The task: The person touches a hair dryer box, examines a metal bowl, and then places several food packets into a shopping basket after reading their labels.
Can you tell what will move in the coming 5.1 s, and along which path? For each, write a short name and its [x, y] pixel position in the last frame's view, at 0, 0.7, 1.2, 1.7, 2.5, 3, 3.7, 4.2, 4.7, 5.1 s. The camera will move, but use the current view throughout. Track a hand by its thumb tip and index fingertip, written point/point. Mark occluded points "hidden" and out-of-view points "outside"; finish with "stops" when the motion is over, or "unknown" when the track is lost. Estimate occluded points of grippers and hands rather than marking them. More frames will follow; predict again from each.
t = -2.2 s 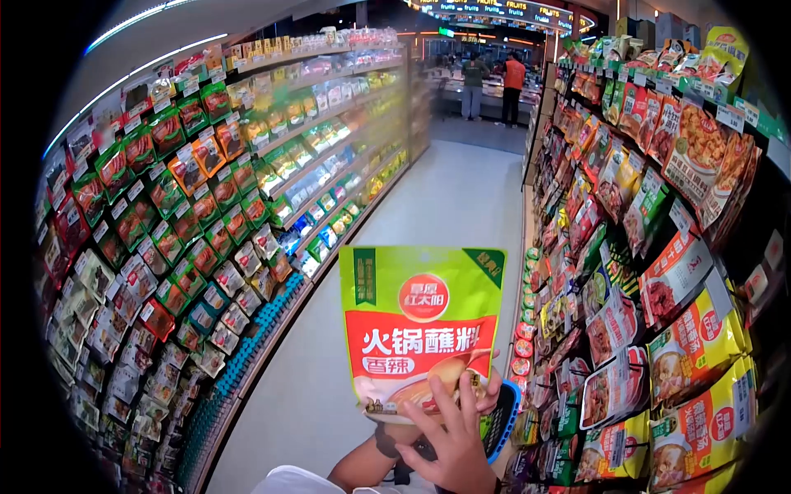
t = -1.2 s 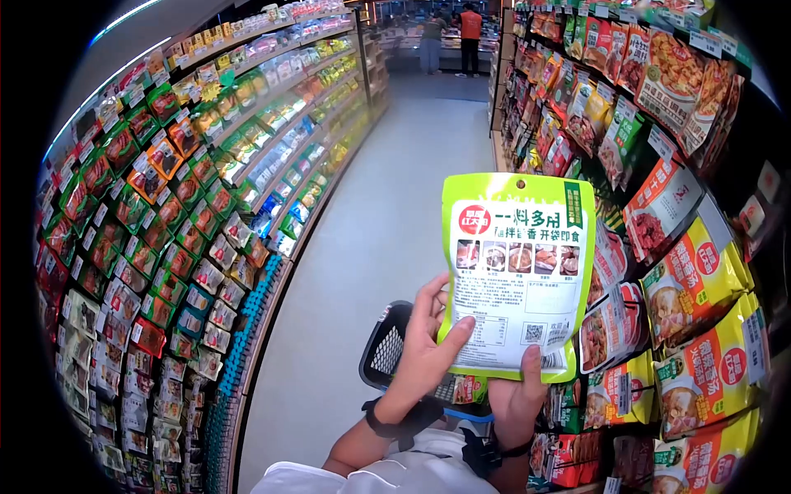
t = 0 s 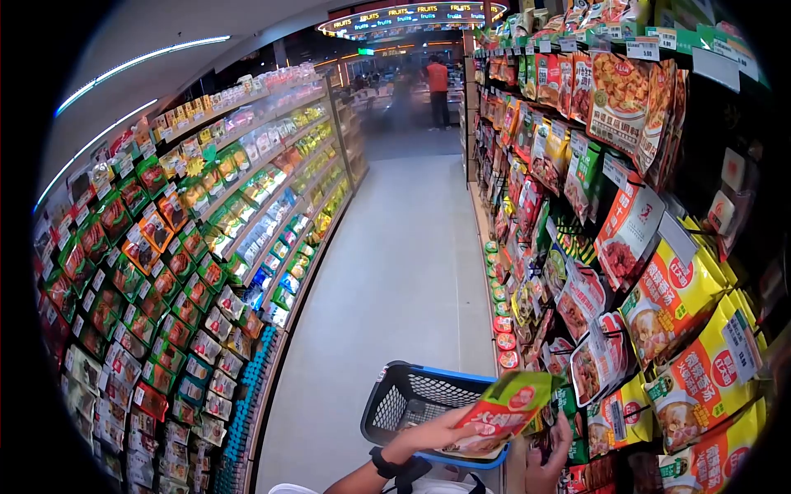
green and red hot pot dipping sauce packet: [501, 414] outside outside outside hidden hidden hidden hidden hidden hidden
left hand: [482, 430]/[493, 409] [578, 483]/[576, 484] [622, 484]/[622, 482] [629, 481]/[624, 483] [649, 462]/[649, 457] [522, 450]/[526, 454] [371, 423]/[361, 414] [371, 427]/[365, 422] stops
right hand: [530, 450]/[557, 424] outside outside outside outside/[670, 479] outside/[634, 485] [449, 430]/[452, 432] [404, 437]/[408, 434] [407, 441]/[410, 439] [413, 446]/[414, 445]

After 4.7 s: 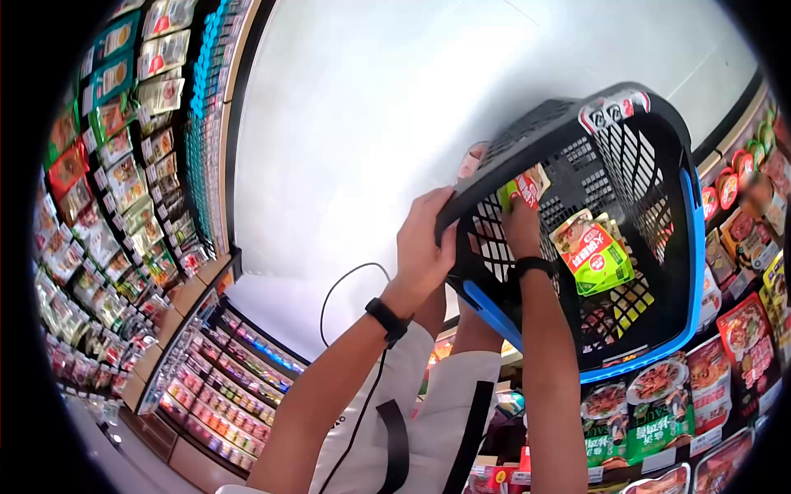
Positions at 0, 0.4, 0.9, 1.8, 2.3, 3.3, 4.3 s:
green and red hot pot dipping sauce packet: [524, 188] [525, 187] [530, 215] outside outside outside outside
left hand: [448, 222]/[446, 193] [444, 219]/[444, 193] [457, 241]/[457, 195] outside outside outside outside
right hand: [505, 209]/[513, 203] [505, 208]/[507, 196] [530, 291]/[539, 274] outside outside outside outside

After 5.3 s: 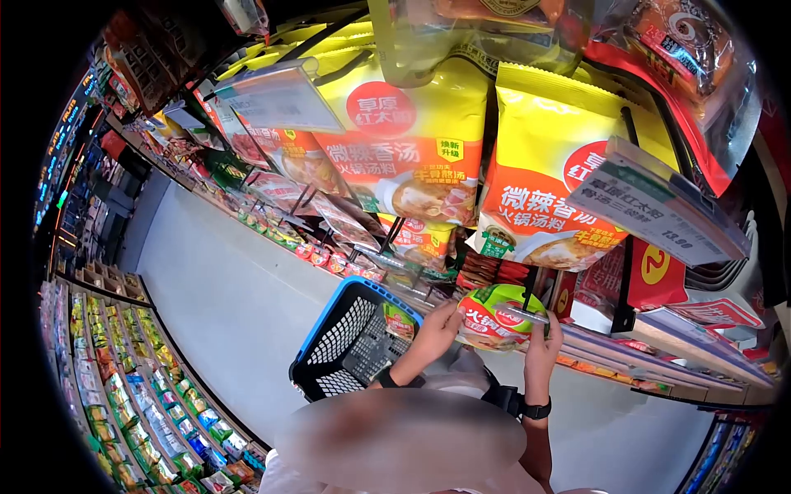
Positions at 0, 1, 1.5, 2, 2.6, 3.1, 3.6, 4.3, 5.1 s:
green and red hot pot dipping sauce packet: [497, 317] [507, 311] [500, 315] [509, 261] [518, 250] [525, 239] stops
green and red hot pot dipping sauce packet: hidden hidden hidden hidden [377, 381] [377, 381] [377, 381] [370, 378] [369, 328]
left hand: [461, 311]/[462, 314] [471, 289]/[467, 300] [468, 292]/[465, 308] [498, 239]/[498, 235] [481, 243]/[481, 241] [308, 411]/[307, 415] [332, 410]/[332, 412] [333, 410]/[334, 412] [340, 364]/[334, 351]
right hand: [538, 317]/[536, 312] [542, 303]/[536, 303] [543, 303]/[540, 301] [556, 237]/[569, 232] [544, 230]/[557, 227] [450, 323]/[466, 317] [351, 387]/[350, 382] [368, 379]/[371, 376] [377, 405]/[378, 377]

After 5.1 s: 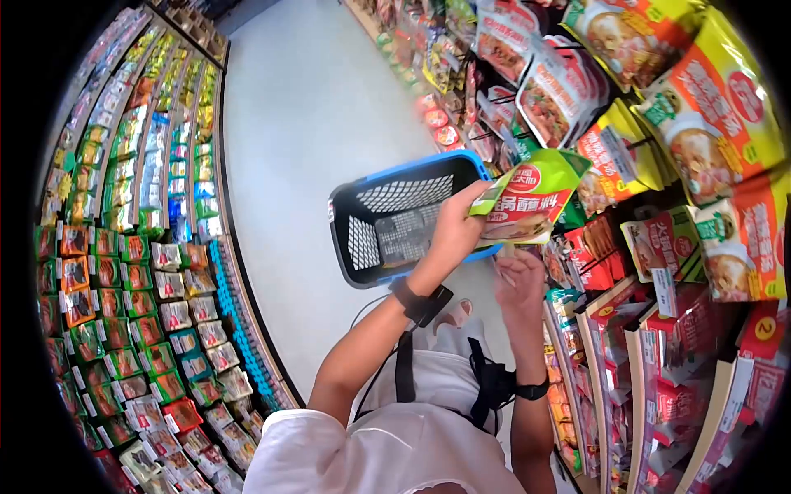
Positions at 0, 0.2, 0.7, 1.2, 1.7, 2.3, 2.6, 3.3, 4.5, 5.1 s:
green and red hot pot dipping sauce packet: [529, 200] [588, 170] [628, 253] [614, 248] [627, 190] [646, 230] [588, 273] [576, 294] [584, 313] [623, 307]
left hand: [490, 206]/[495, 190] [573, 173]/[577, 172] [595, 245]/[619, 232] [591, 249]/[593, 221] [604, 374]/[605, 339] [536, 337]/[549, 305] [554, 267]/[560, 250] [566, 272]/[570, 284] [565, 279]/[563, 279] [609, 273]/[603, 275]
right hand: [501, 279]/[516, 251] [492, 314]/[487, 283] [511, 324]/[502, 297] [654, 291]/[640, 282] [657, 249]/[665, 233] [674, 280]/[657, 269] [614, 303]/[599, 298] [593, 344]/[590, 328] [599, 335]/[595, 325] [635, 330]/[628, 322]

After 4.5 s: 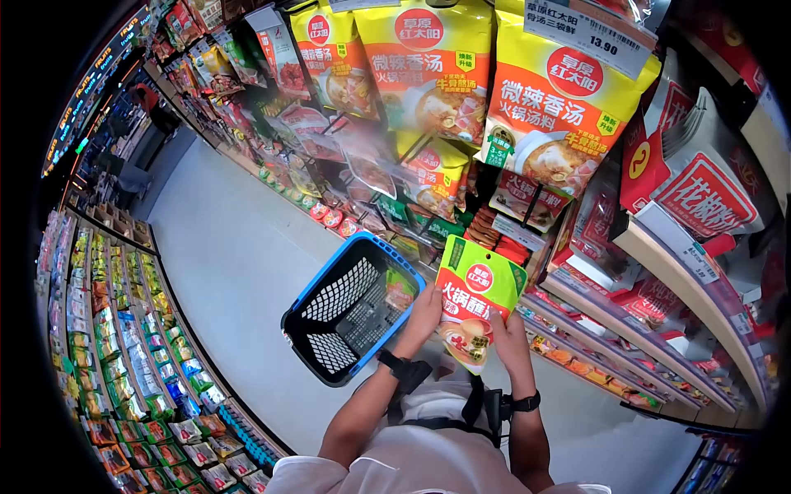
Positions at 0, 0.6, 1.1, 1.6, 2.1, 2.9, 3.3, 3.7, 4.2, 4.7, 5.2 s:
green and red hot pot dipping sauce packet: [476, 300] [503, 271] [510, 249] [518, 209] [529, 202] stops
green and red hot pot dipping sauce packet: hidden hidden hidden hidden hidden [363, 351] [349, 330] [333, 276] [426, 292] [464, 290] [503, 275]
left hand: [440, 286]/[446, 286] [464, 257]/[466, 261] [470, 229]/[467, 236] [492, 182]/[492, 183] [435, 269]/[439, 266] [314, 363]/[306, 363] [309, 361]/[298, 359] [300, 320]/[285, 308] [363, 330]/[352, 303] [420, 357]/[375, 306] [465, 328]/[455, 296]
right hand: [493, 309]/[491, 302] [529, 280]/[523, 278] [529, 256]/[526, 251] [528, 259]/[536, 245] [497, 246]/[498, 239] [359, 352]/[357, 351] [336, 327]/[339, 326] [310, 270]/[312, 268] [449, 263]/[443, 233] [496, 275]/[476, 272] [516, 270]/[515, 270]

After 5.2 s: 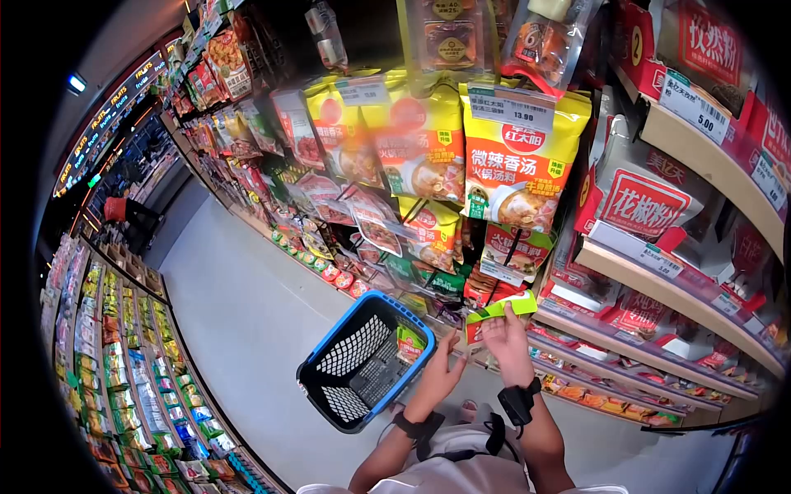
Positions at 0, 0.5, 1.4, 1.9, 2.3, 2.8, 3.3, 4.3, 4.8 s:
green and red hot pot dipping sauce packet: [499, 314] [497, 277] [489, 297] [502, 285] [495, 289] [507, 258] stops
left hand: [466, 357]/[455, 331] [443, 361]/[438, 347] [424, 370]/[429, 363] [413, 377]/[418, 371] [412, 378]/[418, 373] [414, 379]/[419, 374] [412, 372]/[418, 368] [358, 382]/[364, 378] [328, 412]/[309, 409]
right hand: [507, 305]/[506, 305] [511, 269]/[510, 265] [519, 270]/[512, 267] [527, 265]/[508, 259] [538, 257]/[508, 262] [548, 236]/[518, 234] [541, 276]/[521, 262] [536, 258]/[531, 248] [397, 348]/[402, 344]

